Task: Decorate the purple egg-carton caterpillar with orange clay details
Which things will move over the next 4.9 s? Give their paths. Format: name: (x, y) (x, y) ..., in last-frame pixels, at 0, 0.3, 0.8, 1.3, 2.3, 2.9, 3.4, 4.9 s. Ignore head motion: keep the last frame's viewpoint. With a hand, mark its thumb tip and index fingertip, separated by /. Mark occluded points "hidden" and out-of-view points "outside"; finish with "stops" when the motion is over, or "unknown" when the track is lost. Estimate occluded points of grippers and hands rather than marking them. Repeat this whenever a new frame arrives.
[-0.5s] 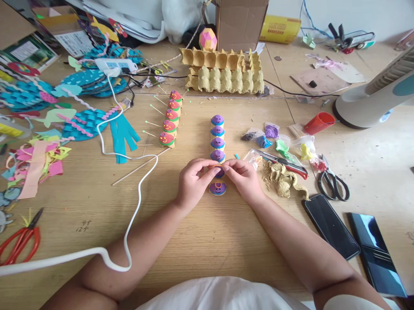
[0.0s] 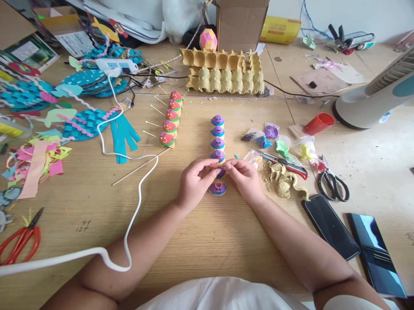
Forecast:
right hand: (225, 164)/(223, 168) (225, 164)/(223, 170) (226, 164)/(223, 170) (225, 164)/(223, 171) (226, 164)/(225, 167) (221, 166)/(221, 170) (222, 165)/(218, 163) (217, 172)/(217, 173)

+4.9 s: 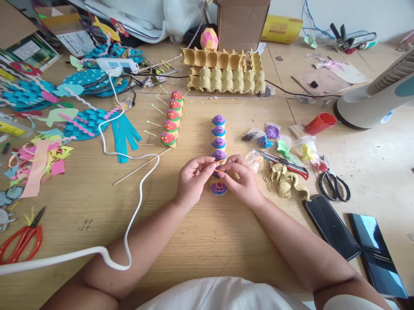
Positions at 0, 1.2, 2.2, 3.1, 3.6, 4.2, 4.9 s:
right hand: (218, 172)/(218, 173) (223, 166)/(222, 167) (223, 164)/(222, 168) (224, 164)/(221, 165) (231, 159)/(226, 167) (227, 162)/(226, 177) (225, 162)/(224, 176)

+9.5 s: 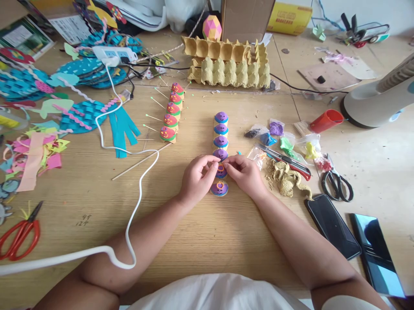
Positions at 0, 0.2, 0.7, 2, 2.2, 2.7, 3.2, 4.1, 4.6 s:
left hand: (216, 163)/(219, 160) (216, 162)/(221, 162) (217, 163)/(223, 164) (208, 157)/(216, 155) (208, 157)/(216, 155) (209, 157)/(216, 155) (212, 157)/(216, 154) (223, 169)/(227, 166) (216, 163)/(216, 164)
right hand: (223, 164)/(222, 164) (225, 161)/(225, 162) (228, 158)/(229, 164) (227, 159)/(228, 160) (228, 158)/(226, 158) (232, 159)/(232, 164) (233, 159)/(231, 166) (225, 166)/(221, 170) (259, 147)/(248, 143)

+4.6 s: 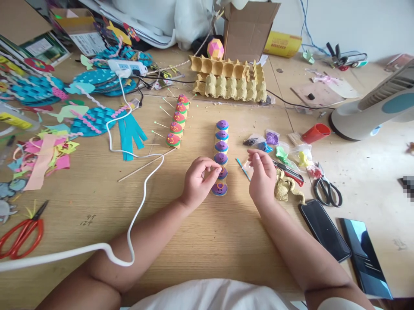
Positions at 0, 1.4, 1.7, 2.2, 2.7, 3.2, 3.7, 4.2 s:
clear plastic bag of orange clay: (249, 166) (258, 154) (255, 160) (248, 166) (243, 167) (235, 170) (234, 175) (229, 176)
left hand: (218, 168)/(218, 168) (216, 164)/(217, 164) (217, 163)/(217, 165) (218, 167)/(219, 167) (220, 169)/(220, 169) (223, 172)/(225, 172) (225, 173)/(226, 174) (229, 178)/(230, 178)
right hand: (256, 154)/(247, 150) (263, 151)/(263, 154) (260, 154)/(255, 153) (251, 162)/(253, 166) (252, 164)/(248, 165) (240, 174)/(244, 173) (230, 182)/(238, 182) (232, 185)/(236, 175)

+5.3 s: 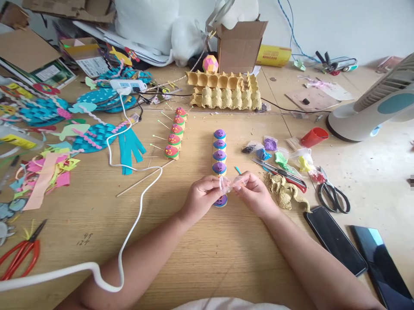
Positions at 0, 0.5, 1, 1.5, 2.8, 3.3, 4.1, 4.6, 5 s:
clear plastic bag of orange clay: (230, 184) (232, 188) (231, 190) (232, 187) (231, 192) (231, 197) (232, 185) (230, 193) (229, 195)
left hand: (227, 188)/(230, 188) (228, 191)/(232, 191) (232, 193)/(235, 190) (230, 192)/(231, 190) (234, 194)/(234, 193) (233, 194)/(229, 200) (228, 189)/(228, 186) (235, 194)/(231, 199) (230, 194)/(227, 200)
right hand: (235, 186)/(239, 186) (235, 188)/(237, 191) (233, 190)/(238, 191) (235, 191)/(238, 188) (233, 190)/(233, 201) (232, 194)/(233, 210) (234, 187)/(237, 188) (231, 191)/(235, 202) (232, 194)/(230, 208)

